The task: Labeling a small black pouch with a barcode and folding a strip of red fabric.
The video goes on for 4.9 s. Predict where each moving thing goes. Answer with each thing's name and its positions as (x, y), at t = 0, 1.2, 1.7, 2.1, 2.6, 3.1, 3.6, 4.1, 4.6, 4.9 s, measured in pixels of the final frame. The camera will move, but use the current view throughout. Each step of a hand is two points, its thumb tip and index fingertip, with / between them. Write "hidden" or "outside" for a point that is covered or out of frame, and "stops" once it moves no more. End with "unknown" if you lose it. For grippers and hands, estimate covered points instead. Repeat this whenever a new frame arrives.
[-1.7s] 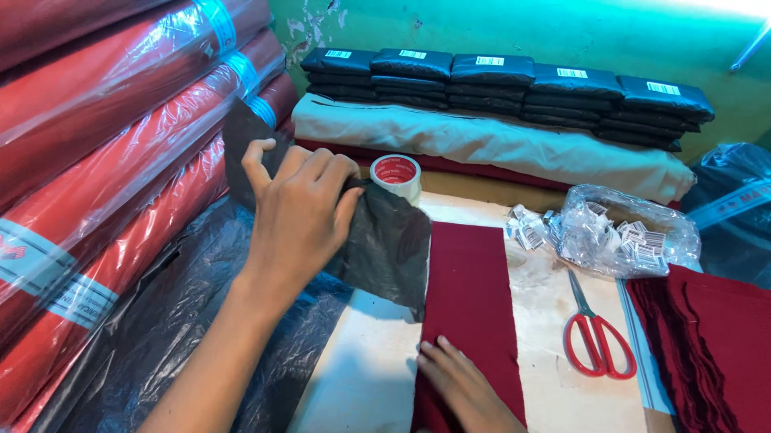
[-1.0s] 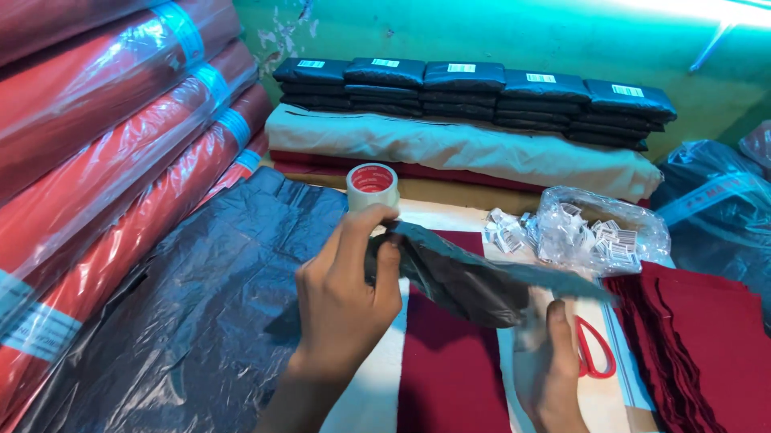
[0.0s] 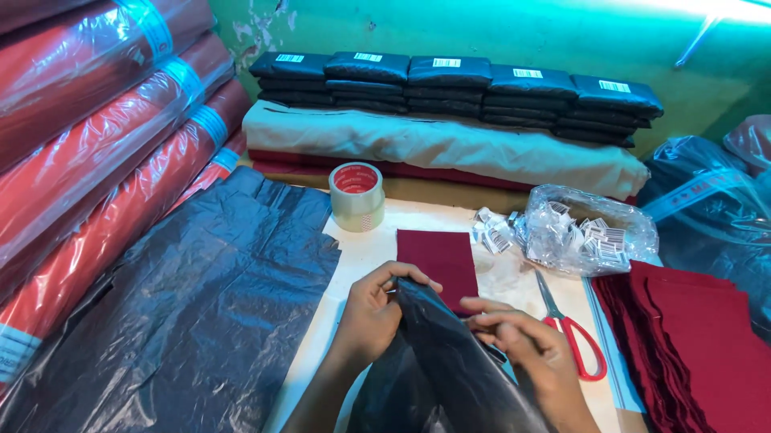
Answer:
small black plastic bag: (440, 367) (467, 371) (479, 366) (465, 338) (493, 318) (475, 355) (467, 355) (439, 311) (211, 366) (216, 360)
left hand: (405, 310)/(424, 280) (400, 295)/(442, 296) (444, 319)/(447, 275) (422, 288)/(434, 268) (439, 311)/(414, 242) (442, 313)/(453, 312) (416, 304)/(429, 311) (357, 281)/(367, 268) (432, 328)/(428, 279) (430, 336)/(428, 284)
right hand: (504, 324)/(472, 323) (527, 339)/(533, 308) (554, 324)/(566, 301) (505, 327)/(493, 318) (519, 322)/(515, 318) (536, 339)/(521, 323) (550, 356)/(509, 343) (477, 321)/(466, 317) (240, 347)/(226, 331) (253, 371)/(240, 342)

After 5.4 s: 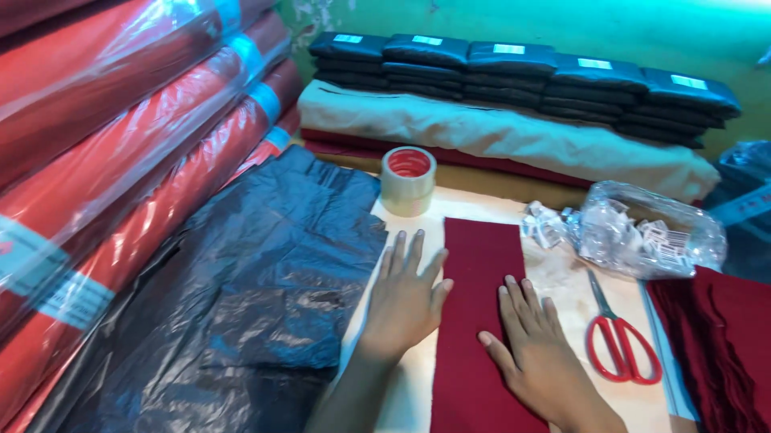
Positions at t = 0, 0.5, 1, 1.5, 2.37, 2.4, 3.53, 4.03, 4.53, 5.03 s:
left hand: (453, 284)/(450, 248) (463, 289)/(451, 250) (487, 294)/(478, 262) (465, 267)/(466, 263) (464, 267)/(467, 264) (463, 261)/(466, 259) (471, 270)/(472, 245) (487, 283)/(487, 248) (492, 279)/(488, 247) (492, 279)/(486, 241)
right hand: (486, 338)/(499, 288) (489, 340)/(515, 288) (490, 340)/(514, 288) (489, 340)/(514, 288) (489, 340)/(513, 287) (489, 340)/(513, 288) (499, 333)/(521, 289) (460, 374)/(480, 314) outside/(448, 416) outside/(443, 394)

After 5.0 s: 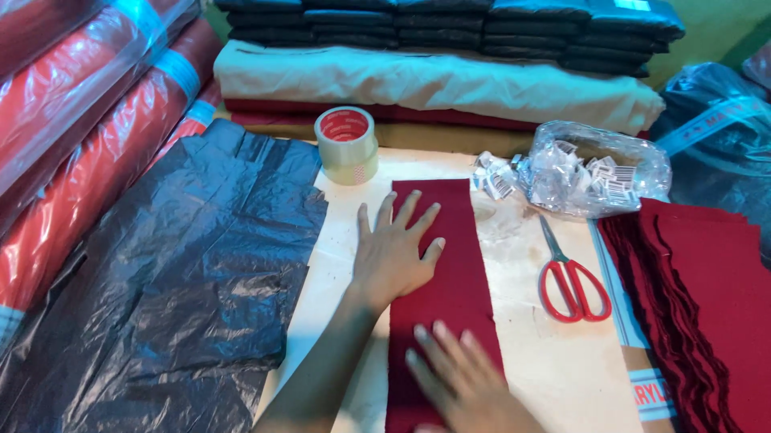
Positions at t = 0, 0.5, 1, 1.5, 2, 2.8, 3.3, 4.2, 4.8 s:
left hand: (441, 237)/(434, 199) (430, 214)/(429, 184) (440, 208)/(440, 182) (458, 210)/(459, 189) (463, 205)/(465, 181) (432, 197)/(427, 170) (424, 220)/(427, 196) (409, 210)/(407, 185) (405, 207)/(417, 198)
right hand: (416, 413)/(403, 360) (419, 276)/(435, 224) (425, 268)/(439, 215) (428, 271)/(442, 218) (429, 268)/(445, 216) (433, 270)/(443, 224) (432, 272)/(448, 218) (446, 250)/(463, 213) (468, 235)/(493, 189)

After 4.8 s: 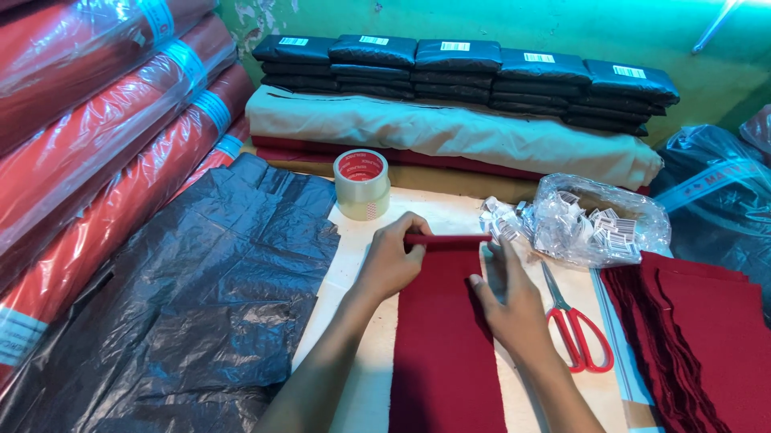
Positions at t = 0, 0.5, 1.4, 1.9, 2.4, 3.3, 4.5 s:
strip of red fabric: (445, 327) (445, 339) (445, 345) (445, 345) (445, 345) (445, 344) (447, 353)
left hand: (415, 247)/(426, 239) (401, 275)/(425, 251) (426, 286)/(439, 257) (434, 281)/(436, 245) (413, 272)/(392, 247) (416, 279)/(419, 253) (417, 289)/(425, 273)
right hand: (474, 278)/(499, 235) (481, 285)/(469, 266) (456, 293)/(455, 259) (442, 293)/(454, 257) (491, 283)/(491, 264) (476, 286)/(480, 267) (491, 303)/(477, 282)

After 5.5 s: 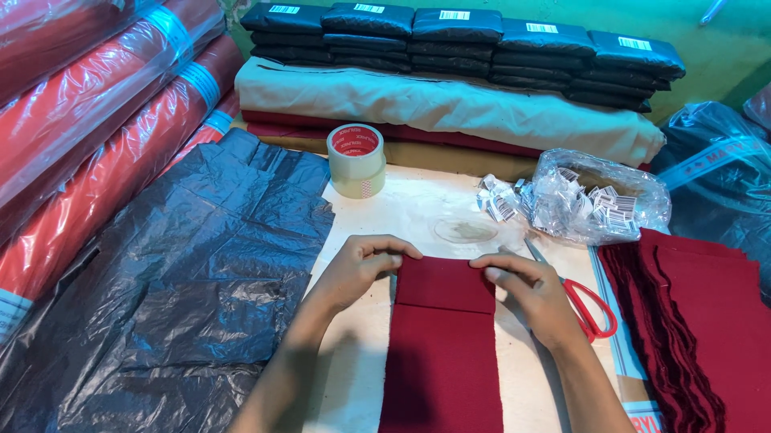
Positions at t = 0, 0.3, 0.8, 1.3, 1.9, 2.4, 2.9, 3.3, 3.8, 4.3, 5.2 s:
strip of red fabric: (443, 334) (441, 337) (441, 335) (441, 337) (441, 331) (445, 328) (447, 321) stops
left hand: (399, 259)/(419, 253) (422, 267)/(427, 254) (435, 273)/(438, 254) (444, 272)/(449, 267) (441, 257)/(443, 261) (440, 253)/(440, 239) (447, 264)/(441, 241) (448, 268)/(436, 250) (443, 262)/(442, 246) (443, 271)/(444, 246) (431, 264)/(439, 248)
right hand: (494, 275)/(474, 258) (479, 276)/(473, 263) (472, 271)/(466, 263) (467, 273)/(461, 264) (475, 265)/(468, 266) (472, 276)/(467, 263) (476, 275)/(472, 263) (475, 277)/(471, 265) (478, 272)/(476, 263) (488, 265)/(488, 252) (486, 272)/(476, 258)

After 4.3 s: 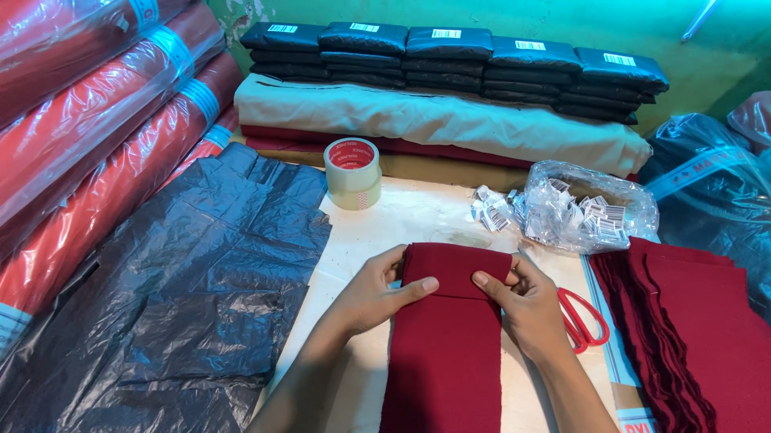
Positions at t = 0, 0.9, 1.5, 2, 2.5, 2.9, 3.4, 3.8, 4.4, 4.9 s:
strip of red fabric: (447, 327) (444, 332) (441, 338) (441, 338) (440, 336) (437, 334) (444, 319) (444, 318) (439, 305) (439, 302)
left hand: (434, 281)/(437, 256) (424, 274)/(432, 259) (397, 272)/(427, 260) (431, 277)/(431, 246) (432, 267)/(434, 261) (435, 279)/(435, 262) (442, 290)/(432, 252) (440, 292)/(436, 260) (424, 272)/(428, 249) (402, 269)/(423, 251)
right hand: (480, 275)/(480, 262) (478, 281)/(468, 268) (495, 296)/(470, 271) (477, 287)/(467, 263) (477, 281)/(474, 268) (462, 290)/(466, 255) (465, 287)/(465, 267) (464, 292)/(465, 264) (471, 287)/(467, 269) (493, 282)/(470, 266)

